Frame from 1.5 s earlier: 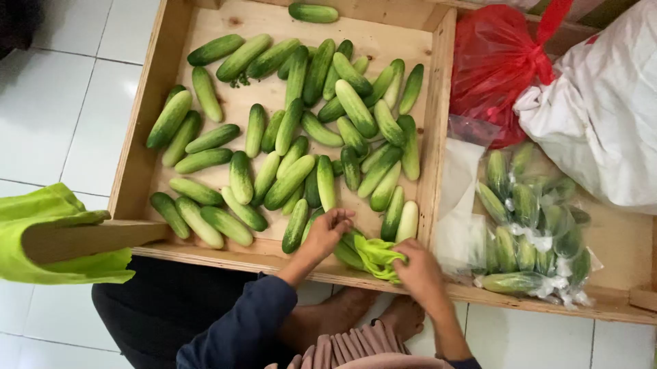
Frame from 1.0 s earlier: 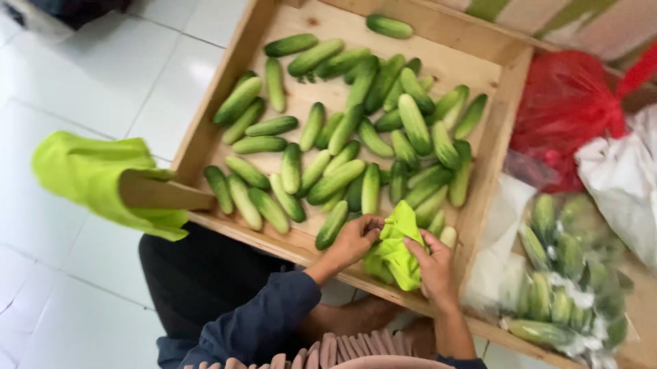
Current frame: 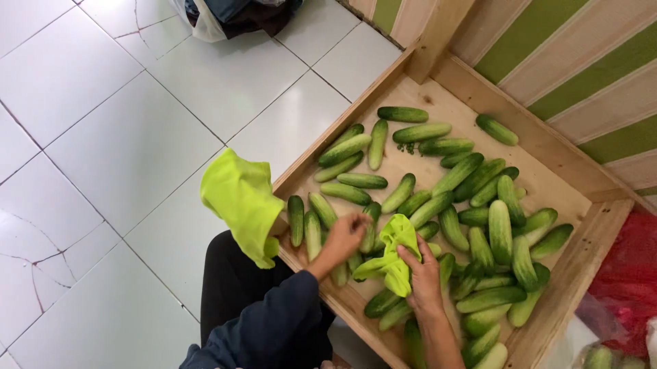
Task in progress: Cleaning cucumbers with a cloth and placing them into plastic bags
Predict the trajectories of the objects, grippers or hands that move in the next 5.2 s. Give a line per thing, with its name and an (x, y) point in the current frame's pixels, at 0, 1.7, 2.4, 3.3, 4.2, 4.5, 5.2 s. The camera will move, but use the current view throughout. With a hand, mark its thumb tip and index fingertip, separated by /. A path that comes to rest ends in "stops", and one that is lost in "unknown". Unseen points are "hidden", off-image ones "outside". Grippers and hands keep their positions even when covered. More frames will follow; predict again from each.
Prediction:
lime green cloth: (394, 254) (443, 325) (484, 326) (420, 284) (431, 300) (410, 316) (401, 301)
green cucumber: (454, 160) hidden (416, 221) hidden (428, 318) hidden hidden
left hand: (363, 226)/(372, 221) (442, 170)/(454, 156) (408, 242)/(420, 201) (418, 294)/(426, 301) (423, 289)/(435, 294) (421, 287)/(431, 294) (407, 274)/(414, 280)
right hand: (399, 247)/(408, 230) (450, 338)/(452, 323) (496, 319)/(502, 302) (418, 301)/(426, 277) (443, 290)/(449, 273) (413, 307)/(419, 285) (395, 314)/(401, 289)

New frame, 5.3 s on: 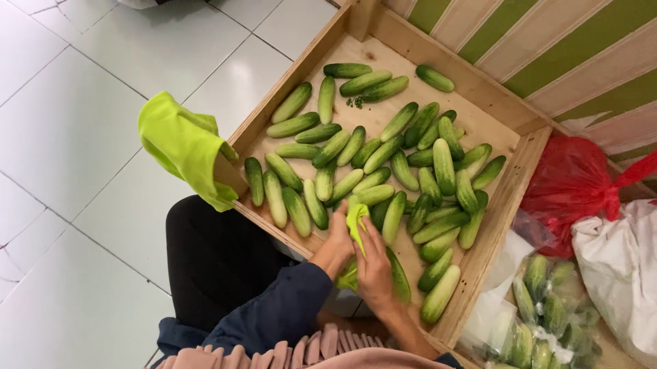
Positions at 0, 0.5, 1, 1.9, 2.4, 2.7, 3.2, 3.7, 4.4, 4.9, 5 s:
lime green cloth: (355, 228) (402, 220) (360, 206) (384, 203) (415, 223) (374, 256) (383, 249) (384, 207) (393, 261) (383, 212) (396, 204)
green cucumber: hidden (376, 225) hidden hidden (379, 235) (379, 240) (378, 249) stops
left hand: (350, 201)/(361, 211) (361, 201)/(383, 205) (361, 233)/(380, 205) (379, 219)/(385, 216) (382, 213)/(392, 215) (388, 218)/(397, 224) (388, 220)/(396, 215) (391, 215)/(399, 212) (388, 223)/(387, 246) (390, 219)/(403, 229) (390, 216)/(401, 222)
right hand: (359, 244)/(357, 223) (411, 207)/(408, 197) (383, 217)/(384, 199) (380, 220)/(383, 198) (426, 209)/(416, 203) (385, 218)/(379, 203) (391, 211)/(383, 203) (381, 228)/(379, 209) (409, 202)/(394, 212) (374, 228)/(380, 199) (389, 213)/(396, 189)

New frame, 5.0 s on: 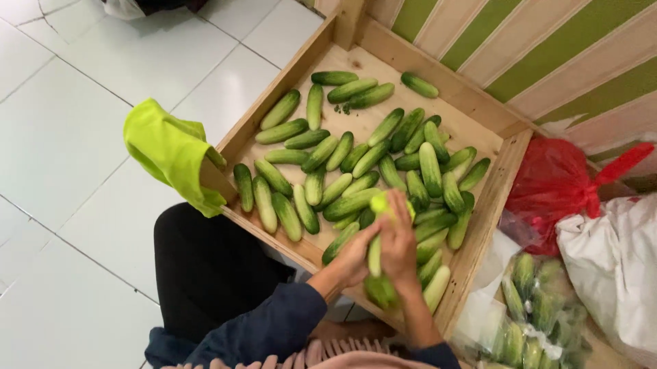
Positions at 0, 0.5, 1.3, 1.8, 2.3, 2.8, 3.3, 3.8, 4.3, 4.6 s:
lime green cloth: (386, 207) (352, 244) (386, 258) (391, 234) (386, 255) (372, 214) (383, 266) (406, 244) (385, 260) (414, 243)
green cucumber: (375, 254) (343, 208) (353, 214) (359, 217) (364, 222) (371, 227) (378, 234) (396, 248) (380, 250) (371, 242)
left hand: (381, 220)/(393, 225) (335, 191)/(364, 201) (395, 235)/(400, 238) (346, 202)/(366, 207) (385, 218)/(391, 226) (379, 200)/(390, 215) (372, 207)/(389, 223) (384, 232)/(394, 231) (390, 249)/(387, 240) (371, 220)/(370, 232)
right hand: (380, 216)/(386, 192) (365, 250)/(360, 234) (404, 210)/(397, 219) (399, 233)/(392, 225) (406, 206)/(395, 209) (373, 230)/(370, 211) (421, 227)/(414, 204) (441, 215)/(429, 206) (402, 224)/(392, 236) (439, 230)/(425, 228)

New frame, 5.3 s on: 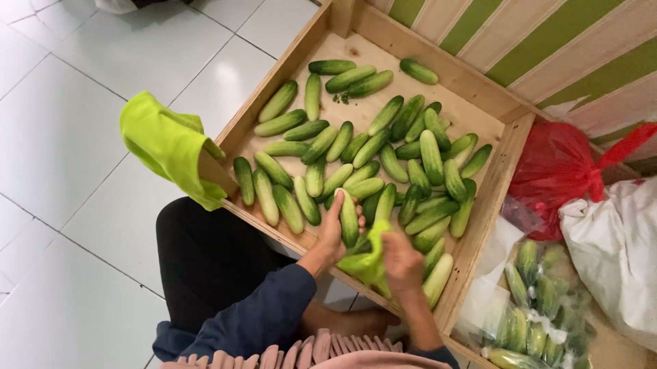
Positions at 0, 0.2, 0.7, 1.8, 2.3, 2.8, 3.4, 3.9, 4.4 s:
lime green cloth: (370, 258) (390, 235) (395, 244) (338, 229) (415, 204) (365, 207) (366, 215) (379, 223) (427, 246)
green cucumber: (348, 217) (360, 225) (386, 250) hidden (361, 229) (359, 242) (363, 244) (366, 243) (393, 262)
left hand: (341, 193)/(359, 203) (351, 199)/(376, 202) (394, 232)/(398, 229) (329, 229)/(348, 213) (338, 203)/(373, 204) (351, 208)/(368, 208) (363, 222)/(365, 227) (366, 226)/(372, 240) (400, 249)/(405, 264)
right hand: (384, 236)/(381, 237) (398, 239)/(395, 225) (408, 209)/(396, 220) (357, 221)/(370, 194) (405, 207)/(429, 189) (363, 210)/(366, 188) (371, 216)/(379, 194) (402, 212)/(396, 195) (440, 226)/(428, 209)

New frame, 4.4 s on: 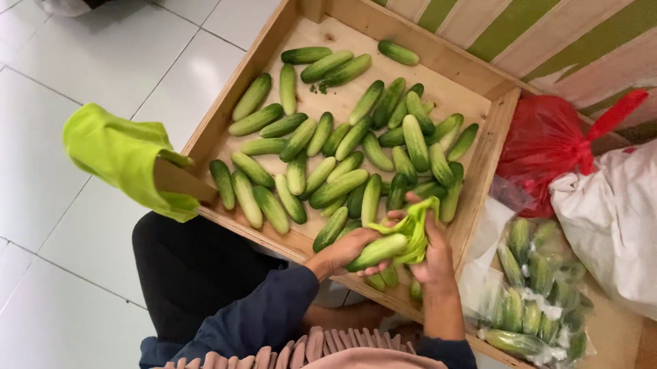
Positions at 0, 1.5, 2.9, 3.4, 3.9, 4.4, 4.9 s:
lime green cloth: (413, 231) (399, 291) stops
green cucumber: (378, 251) (480, 258) (407, 214) (430, 210) (410, 221) (385, 209) (387, 222)
clear plastic bag: hidden (497, 218) (372, 212) (344, 168) (363, 173) (324, 150) (370, 195)
left hand: (384, 237)/(390, 251) (469, 264)/(477, 247) (381, 201)/(361, 206) (312, 147)/(325, 154) (336, 140)/(365, 153) (292, 152)/(332, 147) (355, 220)/(362, 217)
right hand: (423, 211)/(410, 194) (485, 257)/(478, 255) (407, 224)/(399, 198) (428, 212)/(435, 208) (415, 234)/(400, 205) (394, 215)/(372, 198) (387, 226)/(378, 214)

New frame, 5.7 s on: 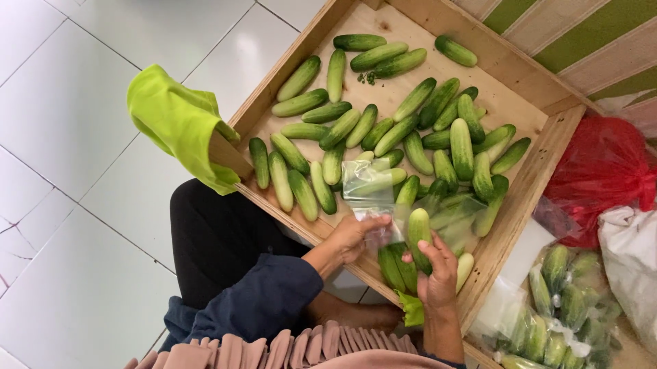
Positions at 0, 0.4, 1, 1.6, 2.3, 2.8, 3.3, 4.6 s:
green cucumber: (420, 239) (420, 247) (412, 246) (408, 261) (424, 249) (436, 220) (425, 207) (418, 225)
clear plastic bag: (395, 205) (392, 204) (392, 203) (393, 209) (405, 215) (411, 256) (417, 232) (408, 244)
left hand: (389, 219)/(387, 221) (379, 203)/(376, 209) (386, 212)/(386, 214) (397, 238)/(397, 235) (384, 263)/(402, 209) (412, 228)/(436, 225) (418, 192)/(438, 170) (409, 254)/(424, 219)
right hand: (420, 243)/(416, 227) (416, 254)/(423, 229) (410, 253)/(422, 228) (404, 267)/(421, 224) (425, 257)/(420, 240) (435, 216)/(446, 183) (426, 219)/(444, 180) (442, 204)/(436, 208)

